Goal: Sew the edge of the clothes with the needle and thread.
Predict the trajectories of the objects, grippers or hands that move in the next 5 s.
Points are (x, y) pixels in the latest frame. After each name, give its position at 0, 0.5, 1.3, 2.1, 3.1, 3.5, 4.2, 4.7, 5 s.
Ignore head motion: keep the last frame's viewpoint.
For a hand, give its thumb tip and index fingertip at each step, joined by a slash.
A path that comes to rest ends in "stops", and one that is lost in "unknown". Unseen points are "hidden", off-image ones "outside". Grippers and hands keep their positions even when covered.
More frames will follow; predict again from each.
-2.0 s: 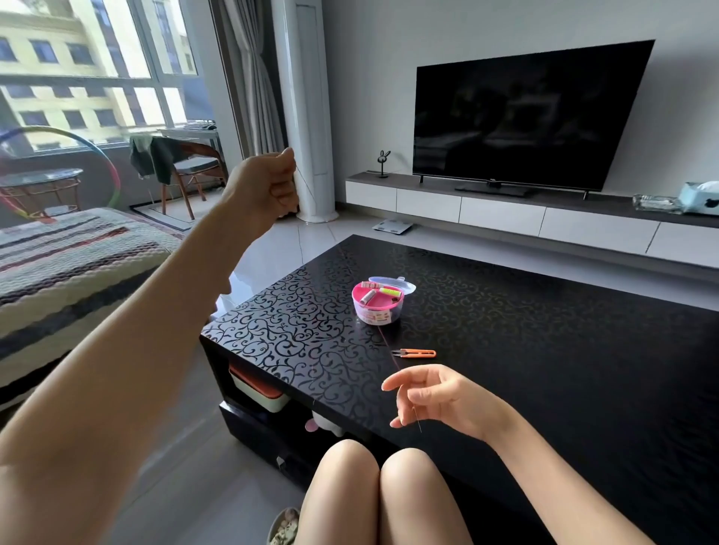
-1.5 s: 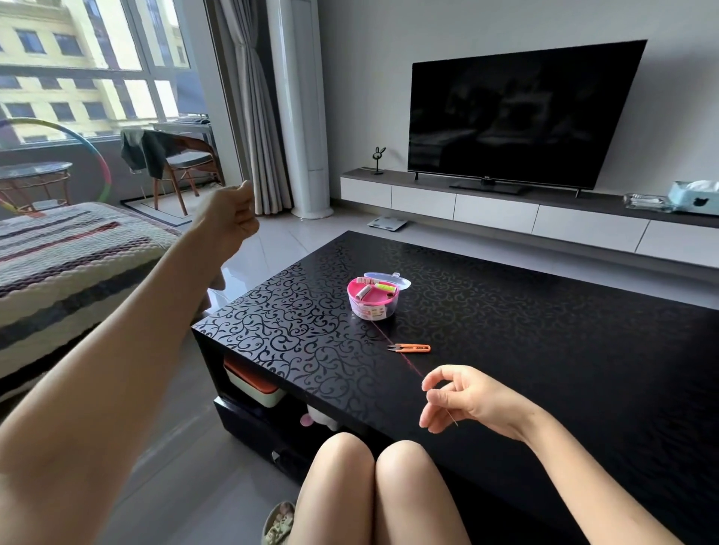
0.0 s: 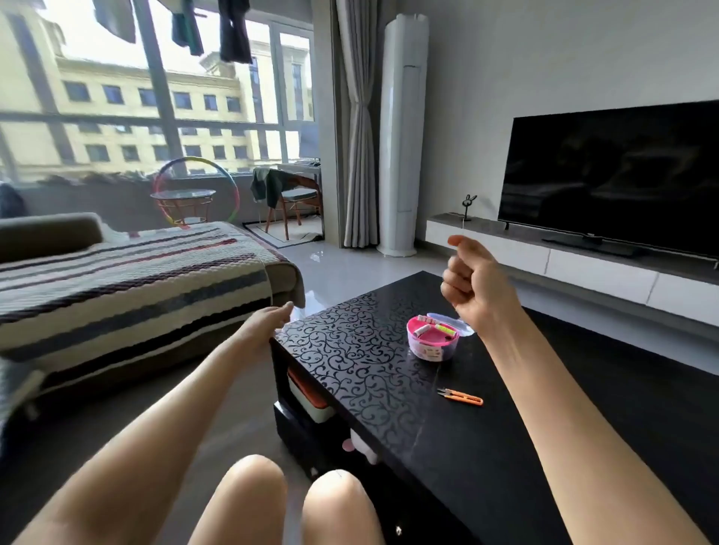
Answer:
needle with red thread: (449, 242) (169, 307) outside outside outside (190, 447) outside outside outside
left hand: (295, 304)/(295, 312) (27, 422)/(33, 425) unknown
right hand: (456, 247)/(447, 245) (186, 308)/(167, 316) outside outside outside (166, 350)/(179, 353) outside outside outside

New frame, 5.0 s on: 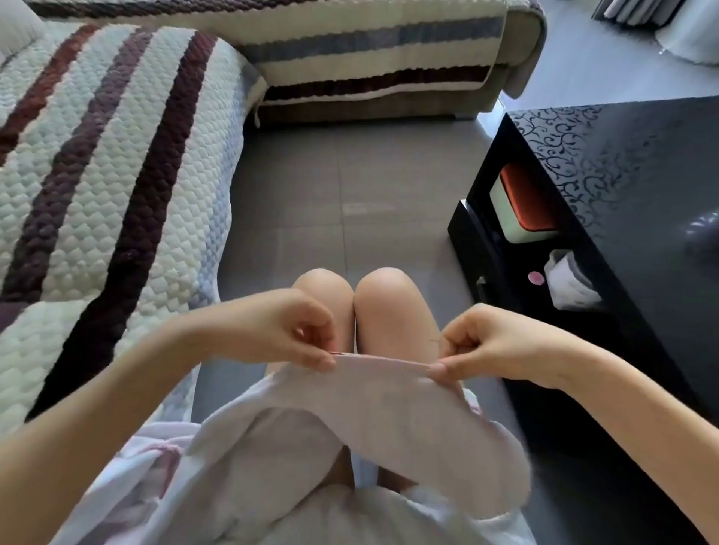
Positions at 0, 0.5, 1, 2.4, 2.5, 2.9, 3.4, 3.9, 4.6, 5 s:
white garment with red trim: (326, 427) (321, 412) (326, 387) (368, 367) (370, 365) (370, 369) (361, 373) (358, 373) (362, 379) (357, 372)
needle with red thread: (434, 340) hidden hidden (402, 287) (407, 285) (417, 286) (404, 299) stops
left hand: (342, 371)/(331, 365) (353, 344)/(347, 346) (349, 318)/(335, 329) (397, 290)/(399, 300) (400, 290)/(401, 301) (394, 296)/(399, 309) (387, 294)/(395, 306) (390, 296)/(397, 305) (400, 299)/(393, 316) (397, 298)/(404, 307)
right hand: (423, 377)/(453, 383) (412, 323)/(430, 335) (410, 339)/(438, 346) (401, 286)/(401, 295) (400, 287)/(402, 299) (428, 278)/(416, 288) (419, 304)/(411, 317) (416, 304)/(410, 316) (419, 302)/(415, 322) (422, 306)/(408, 315)

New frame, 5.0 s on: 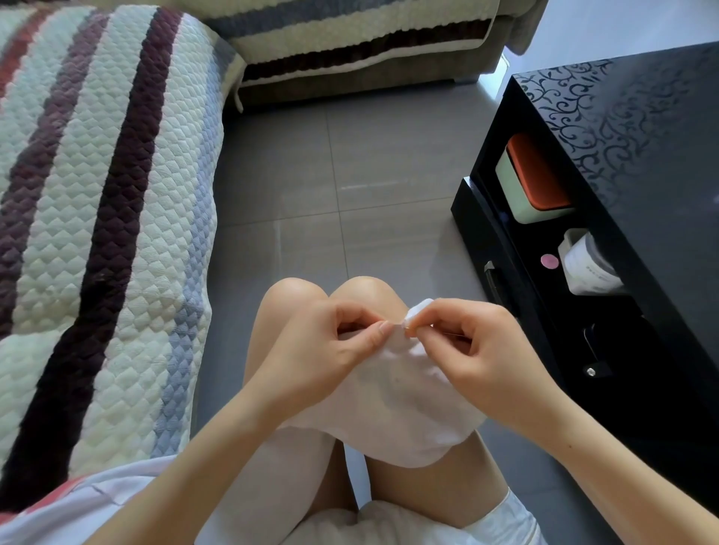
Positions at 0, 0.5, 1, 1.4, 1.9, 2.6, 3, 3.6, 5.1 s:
white garment with red trim: (348, 416) (349, 415) (348, 411) (348, 408) (344, 409) (327, 423) (339, 417) (309, 458) (257, 501)
needle with red thread: (400, 326) (402, 330) (401, 325) (413, 322) (401, 310) (376, 304) (373, 293) (468, 236) (493, 282)
left hand: (392, 321)/(401, 333) (391, 323)/(398, 339) (395, 319)/(407, 342) (392, 316)/(406, 335) (394, 310)/(400, 329) (403, 290)/(399, 328) (396, 316)/(388, 352) (374, 359)/(374, 359) (331, 364)/(346, 369)
right hand: (421, 331)/(405, 343) (435, 330)/(407, 335) (413, 333)/(408, 339) (420, 325)/(427, 336) (402, 318)/(397, 313) (385, 279)/(378, 298) (408, 226)/(389, 252) (500, 134)/(504, 122) (521, 271)/(524, 269)

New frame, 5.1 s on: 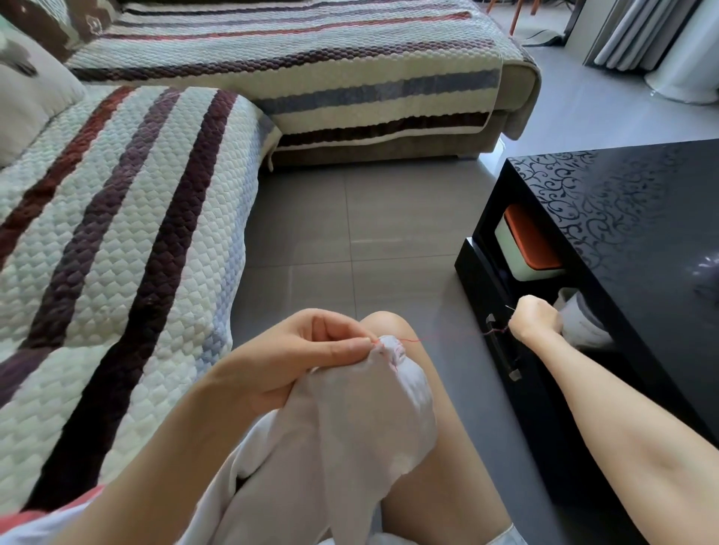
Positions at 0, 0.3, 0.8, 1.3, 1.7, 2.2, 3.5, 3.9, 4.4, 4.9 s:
white garment with red trim: (320, 449) (327, 441) (331, 441) (325, 439) (331, 431) (358, 414) stops
needle with red thread: (494, 328) (423, 353) (406, 328) (395, 340) (416, 340) (452, 332) (398, 334) (399, 337) (402, 335) (404, 333)
left hand: (381, 349)/(383, 363) (397, 357)/(399, 359) (402, 351)/(403, 356) (382, 341)/(395, 353) (391, 352)/(389, 358) (426, 340)/(420, 352) (386, 335)/(398, 335) (392, 338)/(409, 335) (392, 335)/(403, 344) (395, 337)/(404, 351)
right hand: (519, 319)/(521, 318) (423, 287)/(410, 290) (401, 316)/(407, 331) (394, 349)/(394, 355) (414, 348)/(432, 357) (448, 340)/(475, 343) (410, 337)/(408, 343) (408, 332)/(409, 344) (407, 333)/(403, 344) (407, 342)/(407, 341)

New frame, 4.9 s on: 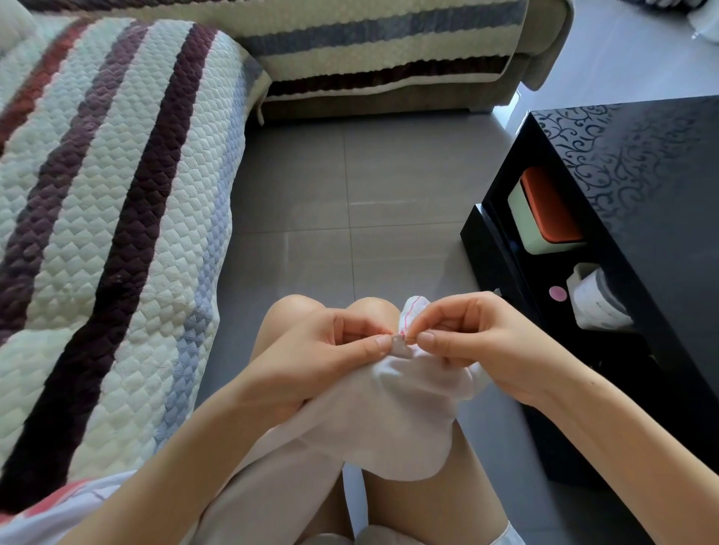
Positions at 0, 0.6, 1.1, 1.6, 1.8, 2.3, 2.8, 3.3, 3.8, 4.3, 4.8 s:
white garment with red trim: (343, 433) (345, 438) (346, 439) (337, 441) (334, 448) (336, 455) (330, 448) (328, 460) (332, 441) (317, 452) (314, 449)
needle with red thread: (404, 336) (407, 334) (408, 333) (393, 335) (398, 338) (417, 329) (394, 319) (381, 343) (464, 247) (380, 272) (376, 315)
left hand: (394, 340)/(404, 354) (401, 335)/(415, 355) (401, 335)/(409, 351) (409, 334)/(422, 348) (408, 337)/(416, 361) (433, 310)/(435, 349) (403, 319)/(412, 343) (397, 340)/(401, 367) (377, 362)/(387, 360) (340, 368)/(361, 368) (340, 372)/(356, 369)
right hand: (407, 346)/(408, 345) (408, 339)/(412, 345) (418, 341)/(413, 350) (395, 320)/(395, 325) (400, 317)/(400, 328) (440, 291)/(424, 313) (401, 307)/(397, 310) (396, 333)/(375, 350) (476, 162)/(477, 169) (383, 258)/(381, 260) (402, 302)/(373, 302)

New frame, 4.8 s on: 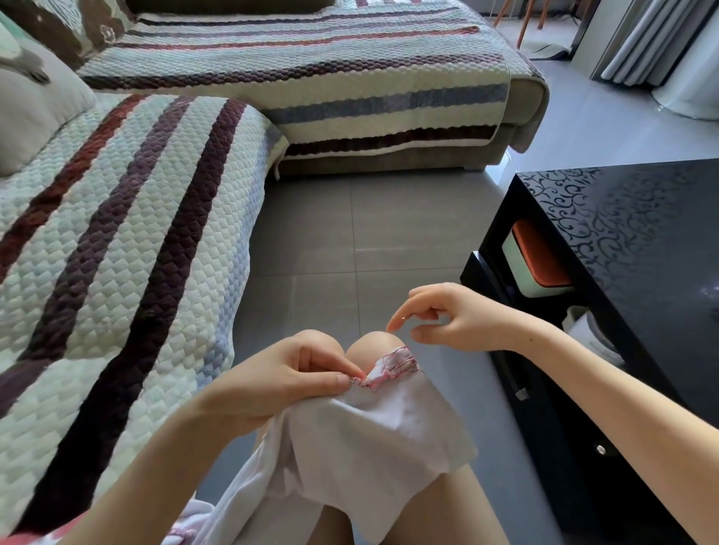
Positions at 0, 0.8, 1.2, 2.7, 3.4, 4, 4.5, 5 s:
white garment with red trim: (337, 455) (345, 443) (342, 449) (330, 460) (334, 448) (325, 449) (334, 475) (332, 465)
needle with red thread: (388, 343) (399, 351) (410, 322) (388, 317) (374, 341) (390, 347) (411, 392) (414, 393)
left hand: (359, 388)/(373, 385) (357, 377)/(361, 376) (345, 379)/(358, 379) (352, 382)/(370, 381) (349, 378)/(364, 376) (349, 383)/(360, 380) (378, 413)/(395, 421) (352, 396)/(371, 404)
right hand: (410, 332)/(385, 331) (405, 355)/(402, 348) (424, 314)/(427, 318) (403, 291)/(401, 294) (382, 320)/(392, 329) (416, 413)/(438, 414) (442, 374)/(427, 365) (429, 410)/(422, 394)

